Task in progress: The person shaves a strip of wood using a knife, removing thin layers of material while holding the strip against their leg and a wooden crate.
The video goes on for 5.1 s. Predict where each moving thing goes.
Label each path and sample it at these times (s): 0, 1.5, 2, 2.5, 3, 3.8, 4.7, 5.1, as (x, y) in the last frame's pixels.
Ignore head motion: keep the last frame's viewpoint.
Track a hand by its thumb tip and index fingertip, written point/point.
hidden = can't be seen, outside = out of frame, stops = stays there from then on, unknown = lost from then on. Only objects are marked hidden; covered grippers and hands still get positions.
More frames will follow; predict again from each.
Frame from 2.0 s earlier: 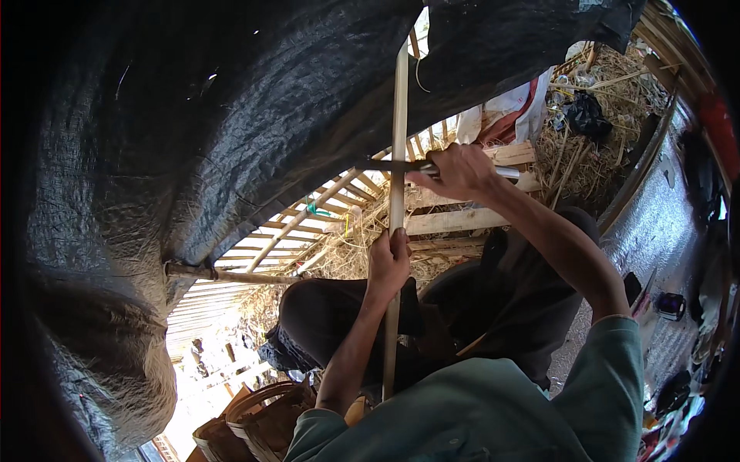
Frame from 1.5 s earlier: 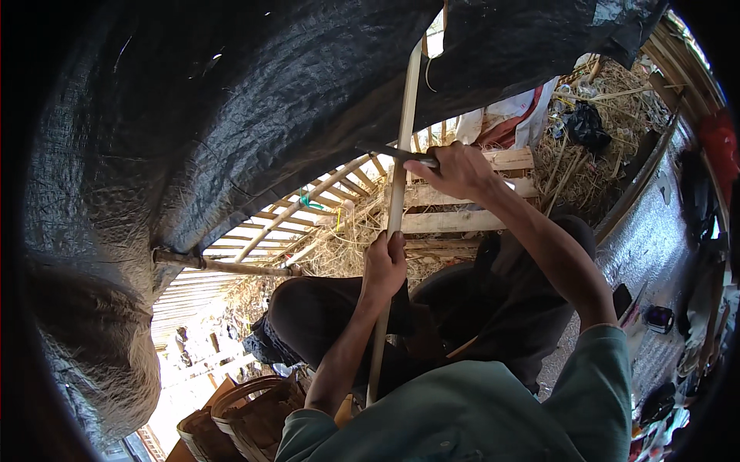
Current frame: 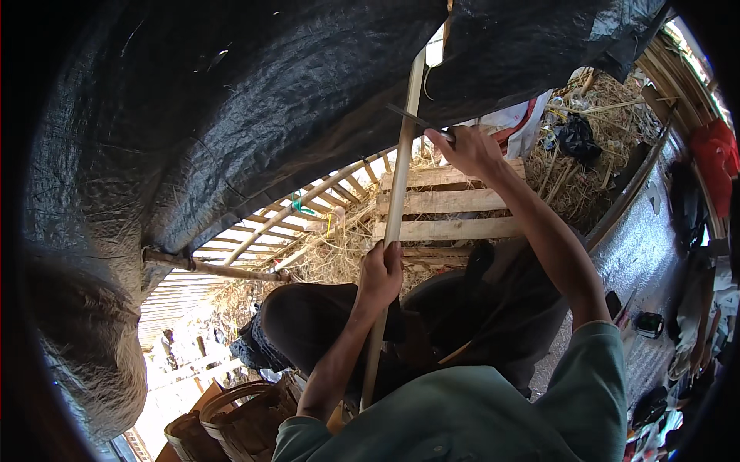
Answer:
long thin wood strip: (393, 223) (392, 205) (389, 225) (393, 206) (392, 228) (400, 218) (398, 224) (416, 227)
knife with metal handle: (437, 131) (415, 218) (417, 202) (409, 218) (408, 243) (415, 235) (423, 177) (468, 113)
left hand: (396, 240)/(395, 254) (393, 234)/(394, 248) (392, 236)/(395, 250) (393, 243)/(393, 246) (395, 246)/(394, 253) (398, 236)/(406, 247) (402, 240)/(405, 248) (417, 248)/(419, 261)
right hand: (425, 142)/(450, 149) (407, 218)/(435, 204) (408, 209)/(438, 199) (399, 232)/(426, 209) (400, 252)/(428, 230) (411, 243)/(432, 220) (413, 187)/(434, 183) (462, 113)/(480, 131)

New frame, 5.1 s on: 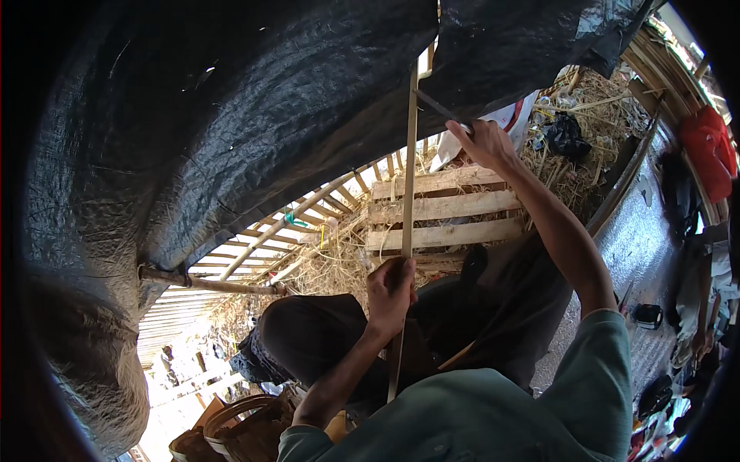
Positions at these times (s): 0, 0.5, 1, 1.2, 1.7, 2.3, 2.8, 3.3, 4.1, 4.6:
long thin wood strip: (407, 237) (403, 242) (403, 225) (409, 226) (413, 234) (410, 237) (408, 236) (405, 233) (402, 236) (401, 210)
knife with metal handle: (456, 120) (426, 208) (436, 232) (442, 240) (437, 222) (431, 197) (429, 160) (430, 243) (440, 188) (432, 222)
left hand: (409, 258)/(411, 270) (407, 254)/(407, 259) (402, 251)/(410, 257) (405, 249)/(417, 263) (407, 243)/(421, 262) (404, 246)/(416, 266) (400, 245)/(412, 266) (401, 248)/(412, 264) (397, 242)/(409, 263) (395, 241)/(409, 260)
right hand: (449, 121)/(467, 137) (423, 219)/(430, 194) (434, 251)/(439, 223) (434, 256)/(438, 226) (431, 233)/(436, 215) (426, 201)/(437, 197) (423, 184)/(433, 171) (430, 253)/(425, 224) (432, 207)/(442, 191) (425, 233)/(431, 204)

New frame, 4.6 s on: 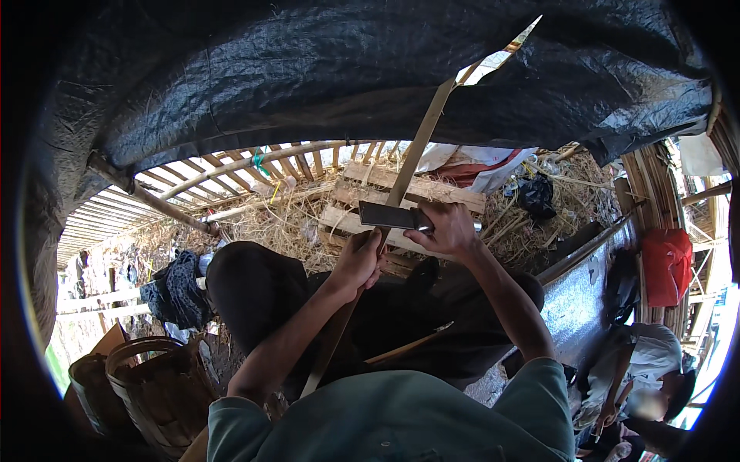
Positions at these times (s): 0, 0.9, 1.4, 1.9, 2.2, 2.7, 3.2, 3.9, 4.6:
long thin wood strip: (395, 196) (385, 220) (393, 198) (384, 215) (383, 214) (382, 214) (382, 219) (390, 220) (384, 225)
knife with metal handle: (417, 219) (421, 204) (412, 220) (404, 234) (402, 232) (401, 234) (413, 213) (432, 170) (449, 142)
right hand: (407, 227)/(422, 203) (409, 215)/(423, 198) (404, 230)/(415, 206) (397, 249)/(406, 221) (397, 238)/(408, 214) (395, 234)/(409, 219) (406, 219)/(417, 205) (416, 181)/(430, 170) (443, 144)/(450, 137)

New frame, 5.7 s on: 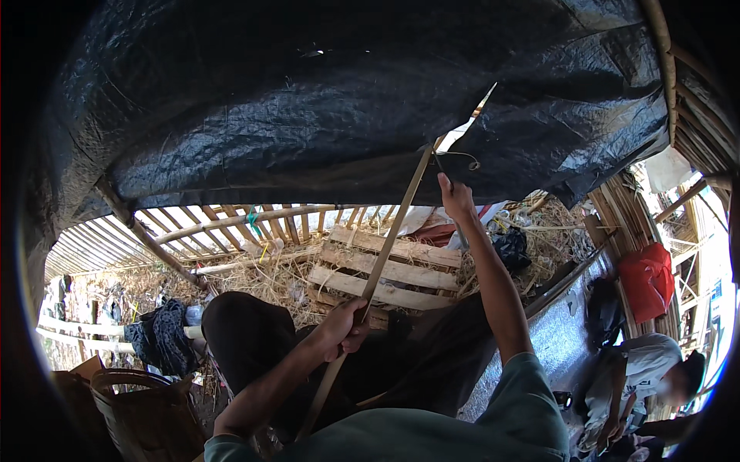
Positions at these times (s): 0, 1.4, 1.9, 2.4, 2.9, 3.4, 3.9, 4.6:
long thin wood strip: (373, 281) (383, 294) (378, 291) (373, 292) (372, 293) (370, 294) (370, 272) (348, 280)
knife with metal handle: (444, 174) (455, 171) (451, 173) (446, 173) (453, 179) (461, 194) (457, 197) (444, 196)
left hand: (361, 295)/(358, 319) (345, 359)/(344, 383) (339, 368)/(337, 387) (337, 366)/(335, 387) (336, 366)/(335, 386) (346, 329)/(349, 353) (363, 278)/(369, 297) (386, 200)/(387, 224)
right hand: (439, 173)/(448, 178) (443, 178)/(458, 183) (448, 177)/(461, 184) (443, 173)/(453, 181) (451, 176)/(459, 192) (456, 192)/(464, 204) (453, 194)/(461, 209) (442, 193)/(450, 207)

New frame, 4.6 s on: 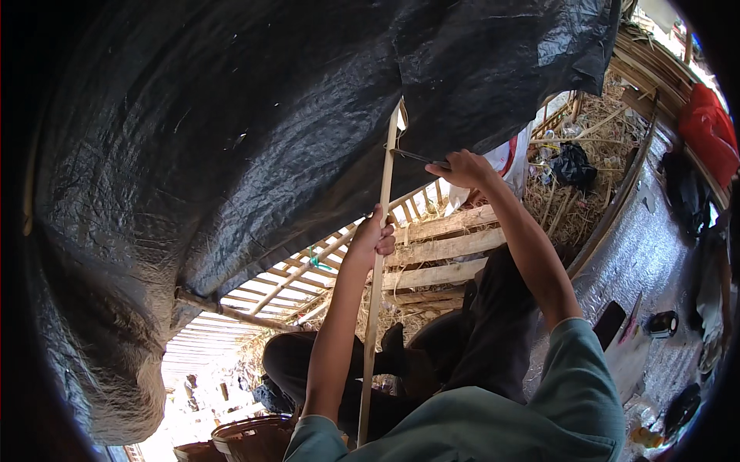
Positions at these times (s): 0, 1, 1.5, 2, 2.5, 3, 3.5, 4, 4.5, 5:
long thin wood strip: (377, 283) (399, 293) (410, 292) (412, 287) (433, 264) (478, 341) (416, 314) (420, 296) stops
knife with metal handle: (436, 163) (451, 188) (475, 185) (468, 160) (464, 159) (453, 134) (411, 199) (406, 217) (436, 231) (430, 180)
left hand: (378, 199)/(390, 219) (395, 329)/(403, 345) (410, 327)/(414, 343) (409, 308)/(414, 317) (428, 263)/(441, 281) (446, 254)/(463, 268) (413, 346)/(426, 362) (418, 350)/(430, 367) (412, 379)/(426, 394) (416, 372)/(427, 389)
right hand: (428, 164)/(453, 168) (452, 197)/(467, 188) (476, 196)/(490, 182) (460, 166)/(478, 164) (453, 160)/(462, 152) (436, 145)/(450, 146) (402, 217)/(406, 196) (401, 232)/(419, 211) (431, 249)/(443, 225) (424, 197)/(439, 186)

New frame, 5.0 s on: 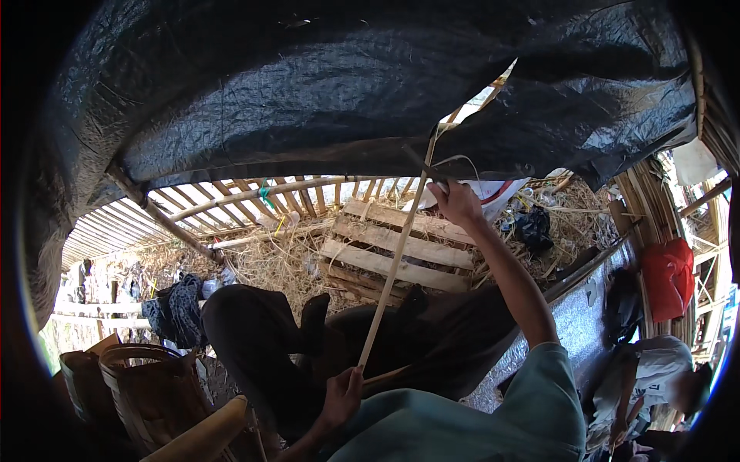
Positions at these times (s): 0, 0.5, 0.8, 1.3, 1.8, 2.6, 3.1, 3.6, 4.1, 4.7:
long thin wood strip: (387, 288) (386, 281) (386, 287) (380, 274) (372, 267) (367, 267) (370, 270) (367, 271) (367, 269) (380, 249)
knife with metal handle: (438, 180) (456, 192) (468, 197) (444, 188) (424, 184) (467, 211) (447, 184) (421, 188) (449, 199) (454, 207)
left hand: (356, 365)/(361, 384) (352, 364)/(357, 385) (356, 361)/(360, 383) (365, 316)/(366, 327) (363, 306)/(362, 318) (348, 308)/(358, 321) (345, 331)/(351, 353) (345, 328)/(348, 351) (344, 329)/(349, 351) (355, 274)/(364, 304)
right hand: (426, 193)/(441, 190) (450, 184)/(464, 181) (462, 191)/(481, 204) (449, 185)/(457, 184) (418, 188)/(426, 178) (453, 213)/(464, 218) (443, 187)/(450, 192) (422, 188)/(432, 183) (439, 196)/(462, 214) (444, 203)/(464, 221)

